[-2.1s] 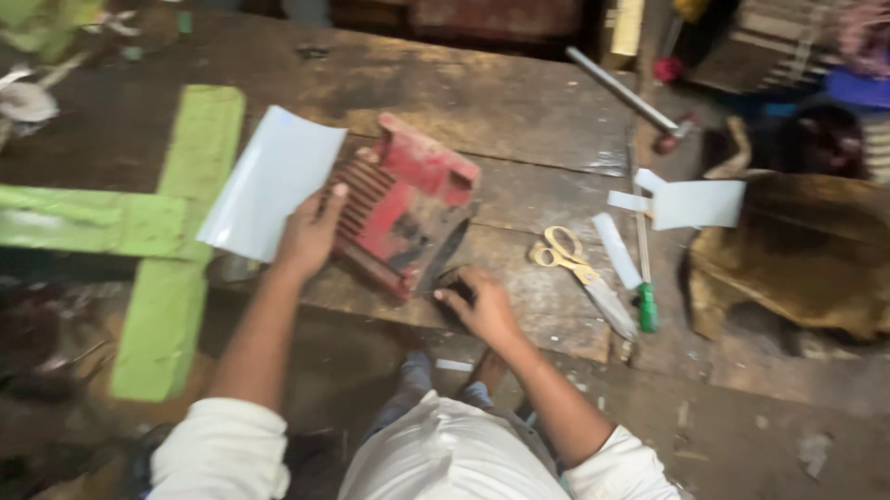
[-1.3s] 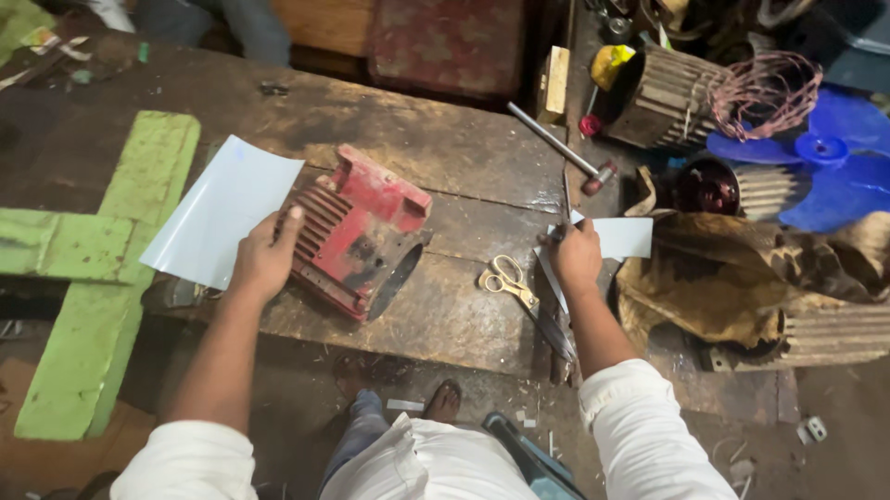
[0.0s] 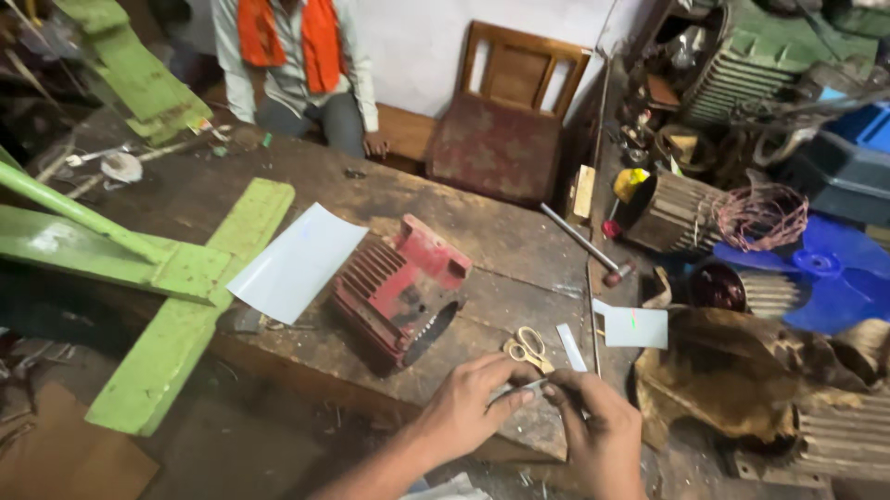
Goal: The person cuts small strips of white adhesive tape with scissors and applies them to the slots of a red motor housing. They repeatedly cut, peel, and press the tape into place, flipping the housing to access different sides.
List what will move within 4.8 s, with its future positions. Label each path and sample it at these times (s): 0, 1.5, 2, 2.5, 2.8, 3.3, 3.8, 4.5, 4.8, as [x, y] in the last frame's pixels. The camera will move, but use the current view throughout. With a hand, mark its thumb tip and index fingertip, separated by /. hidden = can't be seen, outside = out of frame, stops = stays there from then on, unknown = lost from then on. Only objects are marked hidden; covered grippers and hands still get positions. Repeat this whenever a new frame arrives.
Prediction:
gold-handled scissors: [530, 353] [530, 353] [530, 353] [530, 353] [530, 353] [530, 353] [530, 353] [517, 387] [513, 363]
white tape strip: [526, 389] [421, 366] [407, 375] [424, 380] [415, 382] [441, 411] [505, 380] [462, 356] [461, 353]
left hand: [528, 398]/[530, 376] [427, 377]/[429, 369] [408, 380]/[411, 349] [427, 385]/[430, 376] [430, 385]/[430, 377] [464, 396]/[464, 384] [499, 377]/[502, 371] [486, 394]/[494, 369] [486, 396]/[496, 364]
right hand: [548, 390]/[553, 379] [455, 396]/[456, 386] [469, 402]/[473, 385] [459, 406]/[463, 396] [446, 414]/[453, 400] [477, 403]/[478, 396] [515, 390]/[520, 391] [503, 384]/[508, 364] [507, 364]/[511, 353]

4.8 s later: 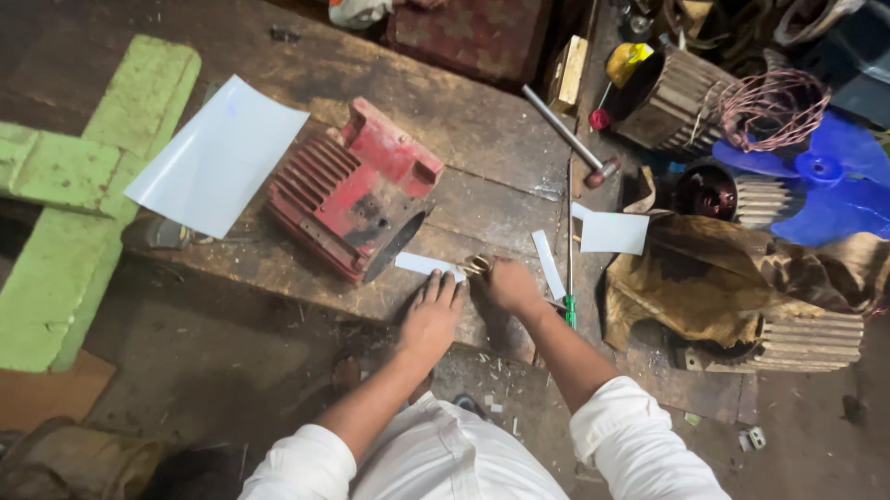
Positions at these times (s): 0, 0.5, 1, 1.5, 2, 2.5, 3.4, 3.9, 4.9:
gold-handled scissors: [483, 269] [487, 255] [541, 279] [516, 270] [489, 267] [508, 288] [522, 278] stops
white tape strip: [428, 265] [421, 263] [493, 295] [425, 264] [438, 269] [436, 269] [413, 273] [364, 267] [366, 270]
left hand: [454, 305]/[465, 273] [462, 288]/[476, 275] [492, 282]/[477, 264] [477, 280]/[478, 271] [461, 311]/[472, 277] [463, 307]/[472, 285] [397, 259]/[396, 252] [347, 205]/[337, 165] [293, 170]/[277, 180]
right hand: [475, 270]/[480, 258] [482, 256]/[487, 244] [501, 274]/[508, 271] [501, 263]/[516, 263] [476, 274]/[489, 271] [492, 276]/[487, 263] [406, 286]/[419, 262] [360, 268]/[359, 266] [374, 271]/[378, 281]

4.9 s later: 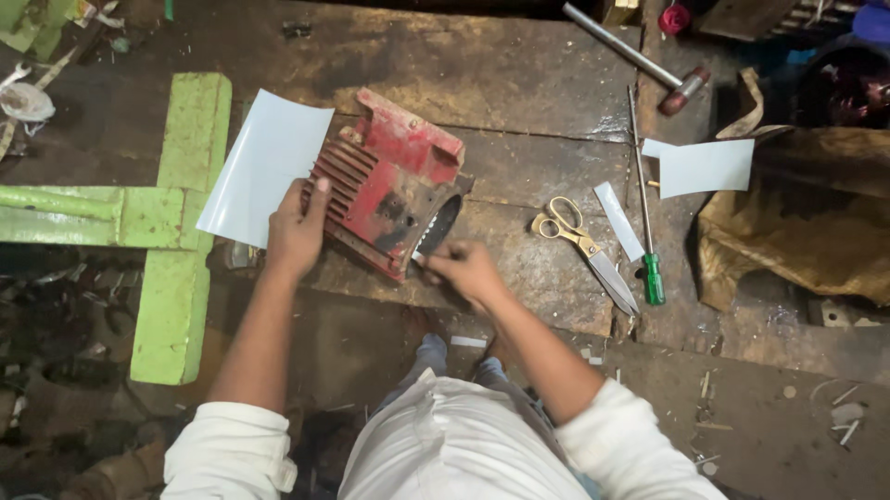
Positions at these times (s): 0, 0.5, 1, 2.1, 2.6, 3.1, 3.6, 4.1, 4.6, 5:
red motor housing: [389, 185] [390, 185] [390, 184] [383, 184] [395, 211] [323, 189] [328, 164] [319, 162] stops
white tape strip: [652, 147] [652, 147] [652, 147] hidden [672, 111] [628, 138] [556, 285] [503, 328] [448, 311] [449, 289]
left hand: [325, 176]/[317, 186] [326, 176]/[325, 170] [324, 177]/[319, 166] [486, 129]/[446, 138] [370, 245]/[365, 234] [353, 250]/[334, 242] [362, 211]/[336, 201] [451, 275]/[440, 243] [447, 306]/[450, 293] [445, 294]/[448, 282]
right hand: [427, 258]/[433, 266] [415, 260]/[415, 260] [409, 259]/[419, 258] [653, 141]/[659, 125] [664, 109]/[672, 105] [623, 147]/[629, 129] [607, 261]/[619, 247] [552, 306]/[556, 290] [466, 327]/[466, 310] [465, 299]/[473, 292]

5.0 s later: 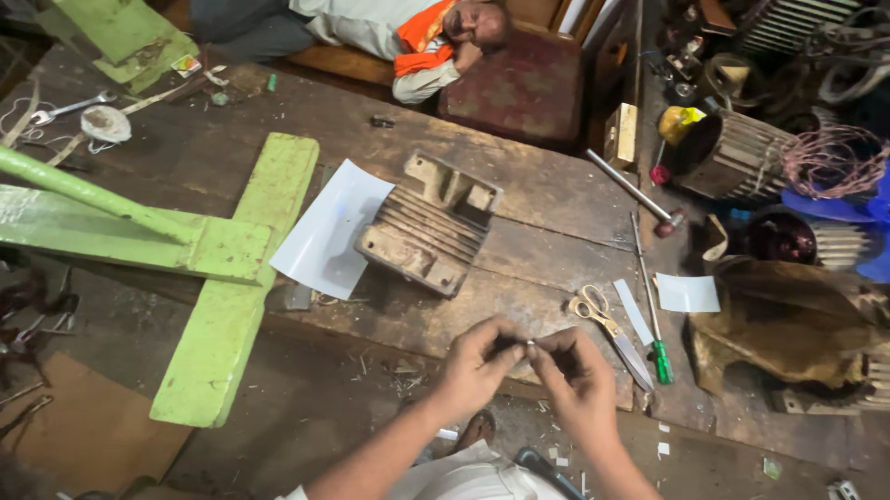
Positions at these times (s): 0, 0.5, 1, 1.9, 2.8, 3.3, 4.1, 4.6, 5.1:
gold-handled scissors: [609, 326] [609, 326] [609, 326] [609, 326] [592, 308] [586, 360] [594, 320] [612, 308] [625, 320]
white tape strip: [528, 343] [529, 364] [512, 356] [550, 342] [499, 317] [516, 318] [510, 313] [579, 322] hidden
left hand: [523, 348]/[526, 337] [523, 363]/[518, 353] [503, 361]/[498, 334] [534, 345]/[539, 334] [538, 350]/[541, 342] [544, 356]/[551, 332] [557, 346]/[571, 336] [600, 345]/[580, 328] [573, 301]/[580, 292]
right hand: [534, 356]/[541, 350] [538, 380]/[539, 367] [556, 375]/[559, 350] [562, 348]/[566, 339] [596, 315]/[609, 292] [566, 336]/[566, 323] [574, 316]/[583, 304] [585, 314]/[584, 298] [600, 321]/[610, 305]

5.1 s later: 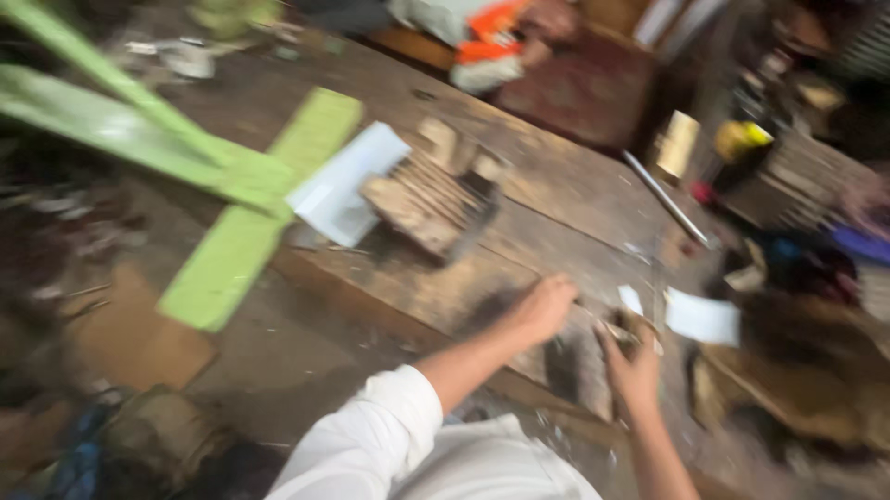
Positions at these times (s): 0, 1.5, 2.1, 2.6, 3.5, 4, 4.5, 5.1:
gold-handled scissors: [629, 333] [602, 360] [605, 352] [612, 342] stops
white tape strip: hidden [528, 320] [529, 320] [563, 310] [499, 272] [470, 254] [470, 257] [470, 261]
left hand: [573, 299]/[583, 291] [547, 358]/[561, 337] [552, 360]/[559, 347] [549, 301]/[556, 287] [445, 208]/[427, 173] [445, 207]/[428, 174] [441, 206]/[431, 175] [435, 207]/[426, 182]
right hand: [599, 327]/[615, 314] [579, 334]/[583, 321] [585, 338]/[578, 324] [553, 327]/[575, 293] [466, 253]/[468, 246] [468, 263]/[482, 246] [471, 260]/[476, 241] [472, 272]/[478, 266]

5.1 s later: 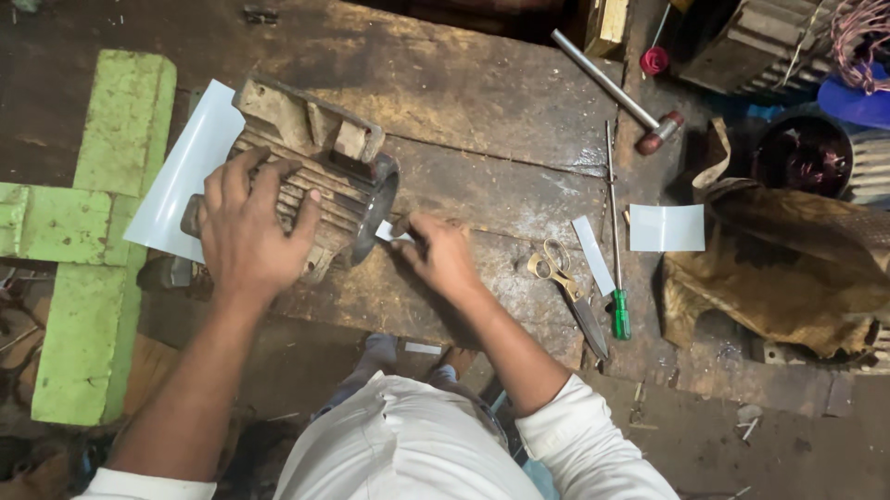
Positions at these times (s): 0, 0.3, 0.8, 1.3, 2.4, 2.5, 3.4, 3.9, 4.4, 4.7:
red motor housing: [299, 178] [303, 178] [302, 177] [302, 177] [310, 176] [312, 176] [423, 215] [431, 224] [428, 218] [421, 215]
white tape strip: [391, 233] [404, 226] [383, 226] [381, 225] [374, 221] [373, 221] hidden hidden hidden hidden
left hand: [313, 198]/[290, 167] [315, 197]/[292, 166] [312, 197]/[291, 169] [311, 197]/[290, 169] [229, 159]/[204, 144] [242, 172]/[242, 154] [320, 241]/[319, 220] [323, 234]/[324, 221] [323, 220]/[322, 211] [328, 211]/[323, 208]
right hand: [396, 246]/[402, 236] [399, 241]/[412, 225] [375, 229]/[376, 219] [378, 233]/[388, 215] [376, 234]/[382, 222] [382, 237]/[387, 218] [480, 175]/[452, 184] [490, 177]/[469, 185] [480, 177]/[461, 184] [466, 178]/[449, 183]

